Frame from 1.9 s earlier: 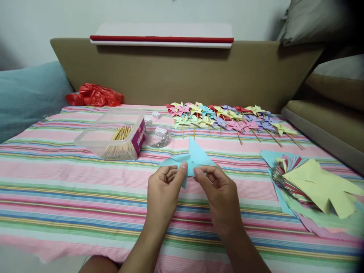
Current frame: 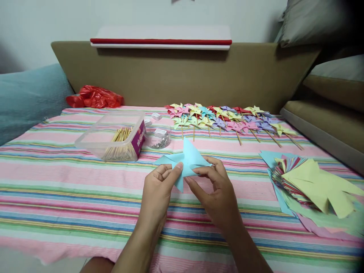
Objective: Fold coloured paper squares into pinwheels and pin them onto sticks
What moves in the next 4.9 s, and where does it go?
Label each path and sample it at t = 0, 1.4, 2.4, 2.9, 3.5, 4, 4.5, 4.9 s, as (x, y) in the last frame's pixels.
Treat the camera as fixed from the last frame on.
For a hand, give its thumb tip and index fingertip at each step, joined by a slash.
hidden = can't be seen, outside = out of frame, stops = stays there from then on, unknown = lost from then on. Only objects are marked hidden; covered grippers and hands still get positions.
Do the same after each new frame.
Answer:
light blue paper pinwheel: (184, 162) (198, 173) (180, 163) (189, 165) (192, 165) (193, 165) (194, 165) (188, 164)
left hand: (185, 164)/(178, 173) (195, 176)/(189, 177) (179, 161)/(179, 166) (191, 168)/(185, 178) (194, 169)/(185, 183) (193, 169)/(188, 179) (194, 169)/(185, 181) (189, 166)/(183, 177)
right hand: (188, 178)/(191, 174) (196, 175)/(194, 172) (192, 179)/(193, 161) (197, 170)/(195, 174) (195, 170)/(196, 174) (196, 171)/(196, 175) (196, 170)/(197, 174) (191, 175)/(195, 173)

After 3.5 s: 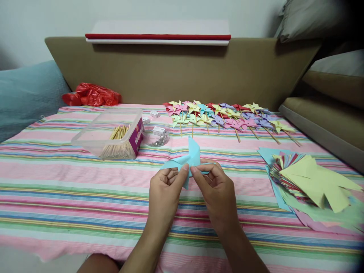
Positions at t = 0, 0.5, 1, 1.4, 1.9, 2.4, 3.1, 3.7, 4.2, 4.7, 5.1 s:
light blue paper pinwheel: (189, 162) (191, 162) (191, 162) (186, 161) (184, 162) (184, 167) (162, 157) (155, 155) (150, 155) (159, 156) (151, 152)
left hand: (191, 167)/(182, 180) (191, 166)/(186, 176) (192, 166)/(182, 178) (187, 163)/(181, 174) (184, 162)/(178, 172) (177, 167)/(169, 182) (156, 153)/(163, 165) (149, 152)/(159, 162) (144, 150)/(154, 166) (153, 151)/(163, 162) (146, 147)/(155, 160)
right hand: (192, 168)/(194, 171) (193, 168)/(193, 172) (194, 168)/(194, 171) (189, 173)/(193, 170) (190, 175)/(191, 175) (196, 178)/(187, 176) (156, 131)/(155, 134) (157, 142)/(160, 140) (157, 142)/(161, 139) (159, 143)/(161, 140) (160, 127)/(160, 130)

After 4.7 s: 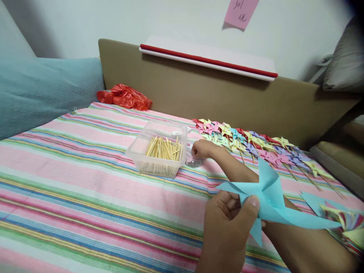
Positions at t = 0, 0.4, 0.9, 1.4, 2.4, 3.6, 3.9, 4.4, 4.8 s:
light blue paper pinwheel: (263, 199) (250, 191) (235, 175) (245, 181) (275, 202) (280, 205) (279, 205) (280, 205) (287, 209)
left hand: (265, 194)/(261, 205) (252, 186)/(247, 198) (244, 181)/(232, 178) (252, 182)/(237, 184) (278, 205)/(257, 217) (281, 213)/(270, 208) (281, 213)/(276, 210) (284, 216)/(276, 209) (283, 216)/(276, 214)
right hand: (194, 160)/(197, 157) (210, 147)/(208, 150) (275, 204)/(269, 206) (269, 221)/(256, 204) (282, 214)/(278, 215) (285, 215)/(282, 217) (284, 214)/(279, 212) (289, 213)/(282, 188) (290, 216)/(277, 207)

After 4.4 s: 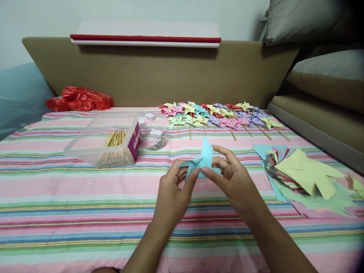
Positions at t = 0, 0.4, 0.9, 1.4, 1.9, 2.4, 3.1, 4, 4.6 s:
light blue paper pinwheel: (201, 163) (203, 164) (199, 168) (198, 166) (213, 156) (223, 153) (238, 142) (248, 167) (262, 176)
small metal pin: hidden hidden hidden hidden hidden hidden (237, 142) (242, 156) (250, 160)
thin wooden stick: hidden hidden hidden hidden hidden hidden (200, 151) (215, 165) (231, 172)
left hand: (199, 170)/(199, 167) (199, 171)/(197, 171) (197, 171)/(196, 171) (192, 169)/(188, 177) (108, 124)/(111, 129) (119, 125)/(114, 123) (206, 144)/(205, 149) (219, 160)/(226, 173) (230, 173)/(231, 187)
right hand: (203, 167)/(208, 148) (202, 169)/(198, 165) (200, 168)/(201, 169) (198, 168)/(198, 171) (215, 157)/(211, 152) (225, 157)/(220, 149) (236, 144)/(235, 149) (247, 159)/(246, 162) (264, 166)/(263, 170)

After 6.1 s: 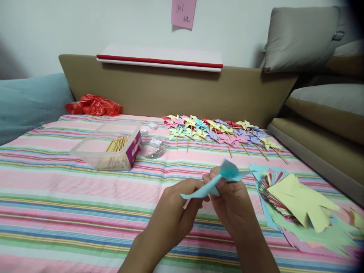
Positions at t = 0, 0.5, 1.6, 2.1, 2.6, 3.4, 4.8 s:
light blue paper pinwheel: (219, 180) (192, 149) (227, 117) (248, 132) (240, 130) stops
small metal pin: (203, 159) (193, 148) hidden hidden hidden hidden hidden
thin wooden stick: (196, 179) (189, 172) (238, 138) hidden hidden hidden hidden
left hand: (202, 192)/(211, 199) (193, 174)/(196, 183) (214, 199)/(213, 210) unknown
right hand: (218, 176)/(216, 178) (220, 163)/(210, 166) (235, 143)/(231, 151) (244, 139)/(249, 138) (268, 131)/(275, 131) (287, 198)/(280, 193) (285, 206)/(280, 191)

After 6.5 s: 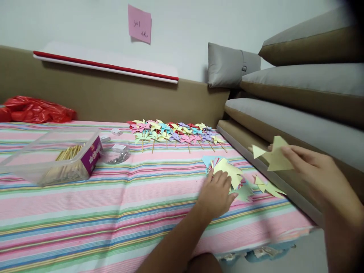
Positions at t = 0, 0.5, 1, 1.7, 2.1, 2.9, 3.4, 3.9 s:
pale yellow cut paper square: (277, 155) (146, 169) (132, 171) (139, 171) (140, 171) (145, 174) (143, 170) (139, 172)
left hand: (239, 195)/(231, 180) (150, 167)/(157, 163) (134, 169)/(139, 167) (142, 175)/(147, 172) (146, 176)/(149, 175) (147, 181)/(136, 164) (148, 177)/(149, 173) (142, 174)/(143, 179)
right hand: (276, 150)/(270, 152) (158, 157)/(153, 158) (151, 180)/(148, 167) (150, 176)/(151, 178) (149, 177)/(152, 179) (151, 174)/(149, 173) (148, 172)/(147, 168) (149, 172)/(146, 171)

